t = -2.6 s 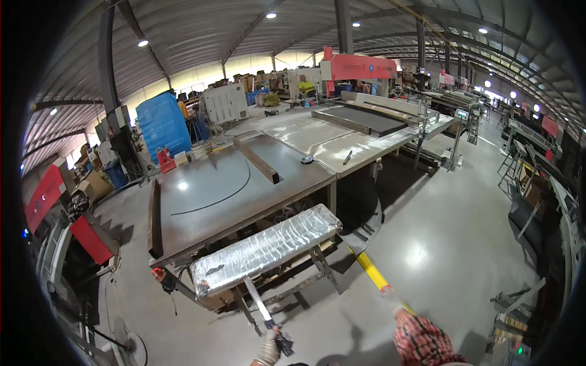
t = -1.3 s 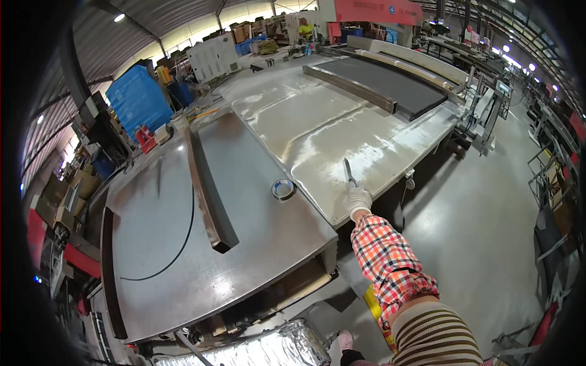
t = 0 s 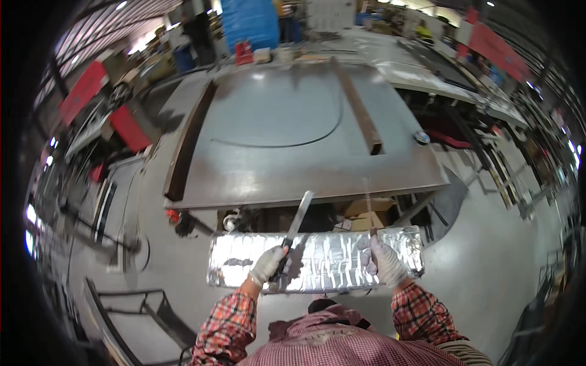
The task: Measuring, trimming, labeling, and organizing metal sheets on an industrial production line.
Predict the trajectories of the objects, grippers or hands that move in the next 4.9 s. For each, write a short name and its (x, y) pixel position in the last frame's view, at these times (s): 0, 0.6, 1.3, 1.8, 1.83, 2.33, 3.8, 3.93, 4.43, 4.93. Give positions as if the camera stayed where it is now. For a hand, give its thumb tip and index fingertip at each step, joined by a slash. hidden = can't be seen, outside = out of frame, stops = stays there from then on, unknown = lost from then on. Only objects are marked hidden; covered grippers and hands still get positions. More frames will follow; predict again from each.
long black-handled knife: (295, 226) (286, 209) (290, 208) (297, 208) (297, 207) (296, 203) (292, 202) (294, 201) (295, 202) (305, 205)
small pointed metal blade: (371, 215) (293, 190) (293, 176) (292, 174) (288, 172) (291, 181) hidden (305, 172) (309, 171) (313, 171)
left hand: (287, 247)/(290, 257) (280, 223)/(283, 234) (284, 223)/(284, 231) (290, 223)/(291, 229) (291, 223)/(291, 228) (287, 216)/(287, 225) (284, 214)/(286, 225) (284, 212)/(287, 224) (286, 217)/(285, 225) (287, 221)/(284, 220)
right hand: (375, 239)/(363, 249) (310, 216)/(319, 217) (318, 205)/(324, 206) (317, 209)/(325, 212) (316, 214)/(323, 215) (325, 211)/(332, 213) (322, 227)/(326, 226) (328, 216)/(333, 216) (329, 206)/(336, 207) (331, 213)/(340, 212)

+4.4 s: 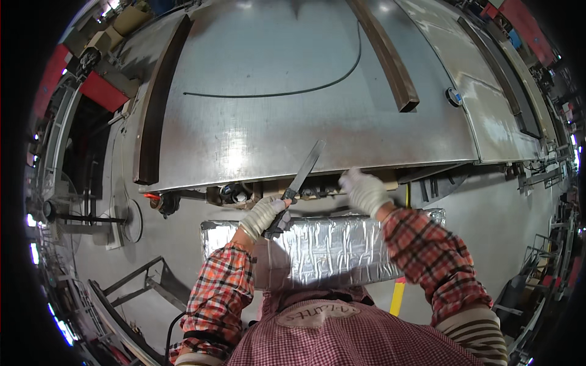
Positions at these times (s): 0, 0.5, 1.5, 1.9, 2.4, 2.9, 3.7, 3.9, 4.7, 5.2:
long black-handled knife: (299, 178) (312, 179) (312, 177) (304, 188) (320, 181) (296, 176) (315, 178) (310, 180) (314, 178) (318, 176)
small pointed metal blade: (335, 176) (336, 169) (308, 180) (316, 170) (327, 175) (334, 169) (334, 172) (335, 173) (339, 179) (345, 171)
left hand: (289, 202)/(288, 209) (289, 203)/(285, 199) (295, 209)/(287, 203) (291, 217)/(285, 210) (296, 213)/(289, 204) (278, 200)/(274, 196) (296, 209)/(291, 199) (295, 210)/(290, 201) (299, 208)/(293, 199) (301, 207)/(295, 198)
right hand: (343, 184)/(351, 182) (344, 190)/(354, 187) (321, 203)/(331, 193) (322, 201)/(330, 194) (321, 207)/(334, 197) (338, 189)/(343, 190) (339, 204)/(344, 196) (338, 205)/(345, 200) (341, 199)/(349, 195) (338, 203)/(346, 199)

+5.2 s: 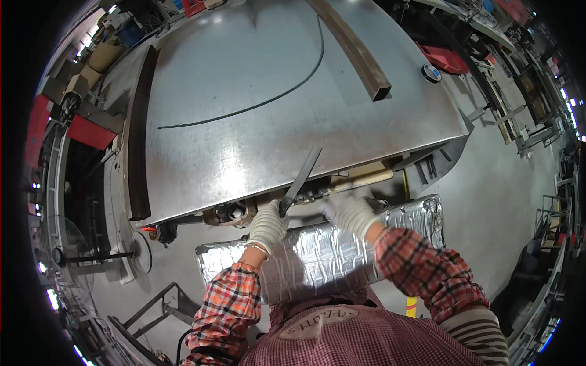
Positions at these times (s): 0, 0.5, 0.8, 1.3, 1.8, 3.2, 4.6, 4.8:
long black-handled knife: (299, 181) (299, 181) (302, 189) (298, 188) (292, 190) (296, 188) (299, 184) (294, 187)
small pointed metal blade: (326, 171) (331, 162) (306, 199) (312, 167) (308, 169) (321, 163) (291, 198) (305, 185)
left hand: (287, 215)/(280, 207) (286, 213)/(279, 203) (292, 223)/(290, 217) (292, 212)/(297, 217) (286, 212)/(291, 219) (286, 211)/(288, 219) (287, 208)/(292, 213) (287, 209)/(286, 215)
right hand: (323, 206)/(332, 200) (338, 177)/(346, 179) (321, 207)/(323, 209) (322, 193)/(332, 191) (318, 197)/(325, 192) (330, 181)/(344, 182) (308, 215)/(320, 203) (308, 205)/(324, 190)

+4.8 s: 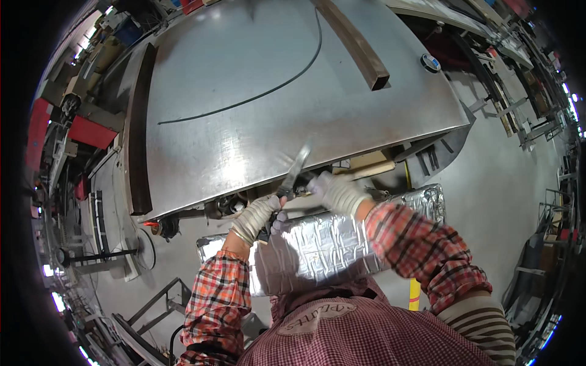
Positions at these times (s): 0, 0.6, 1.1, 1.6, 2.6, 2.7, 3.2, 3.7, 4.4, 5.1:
long black-handled knife: (291, 177) (302, 175) (302, 177) (298, 175) (286, 173) (285, 172) (290, 168) (252, 202) (213, 291) (261, 358)
small pointed metal blade: (303, 176) (295, 190) (313, 176) (313, 174) (321, 155) (301, 179) (296, 164) (256, 218) hidden hidden
left hand: (284, 199)/(284, 206) (289, 198)/(294, 206) (290, 207)/(280, 203) (286, 209)/(275, 197) (281, 191)/(294, 200) (281, 189)/(292, 198) (284, 187)/(288, 196) (242, 258)/(253, 255) (213, 346)/(202, 340) outside
right hand: (306, 195)/(322, 181) (316, 195)/(324, 186) (329, 188)/(342, 184) (324, 187)/(334, 181) (325, 175)/(338, 167) (321, 190)/(334, 185) (319, 178)/(330, 175) (276, 234)/(283, 217) (210, 319)/(207, 305) (147, 222)/(144, 220)

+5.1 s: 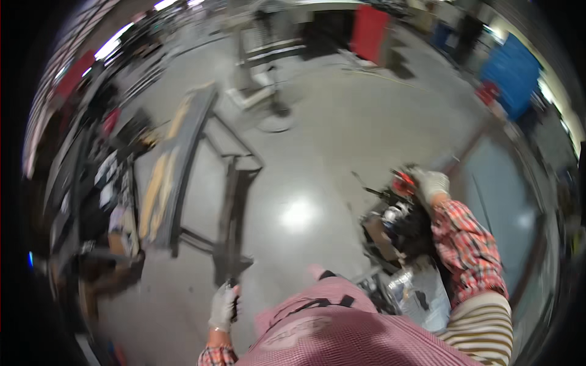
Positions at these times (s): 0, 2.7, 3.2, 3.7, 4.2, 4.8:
long black-handled knife: (234, 297) (74, 234) stops
bundle of long black strips: hidden (63, 197) (63, 197) (75, 193) (73, 194) (64, 256)
left hand: (239, 287)/(240, 284) (94, 305)/(97, 303) (104, 314)/(105, 313) (96, 289)/(100, 289) (88, 284)/(92, 284) (47, 249)/(47, 240)
right hand: (420, 180)/(419, 176) (68, 254)/(66, 247) (72, 198)/(72, 190) (86, 179)/(86, 171) (82, 174)/(84, 171) (71, 261)/(72, 258)

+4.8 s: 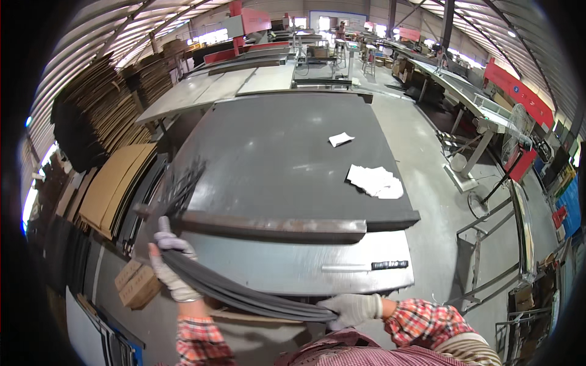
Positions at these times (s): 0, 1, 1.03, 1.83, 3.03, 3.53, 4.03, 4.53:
bundle of long black strips: (220, 286) (283, 340) (283, 340) hidden hidden hidden hidden hidden
left hand: (154, 244)/(164, 218) outside outside outside (130, 231)/(131, 232) (153, 200)/(155, 203) (174, 164)/(175, 167) (202, 152)/(203, 154)
right hand: (333, 325)/(320, 316) (385, 318)/(389, 294) (377, 319)/(380, 298) (171, 270)/(174, 265) (247, 246)/(262, 268) (232, 252)/(245, 273) (181, 163)/(188, 162) (186, 135)/(195, 131)

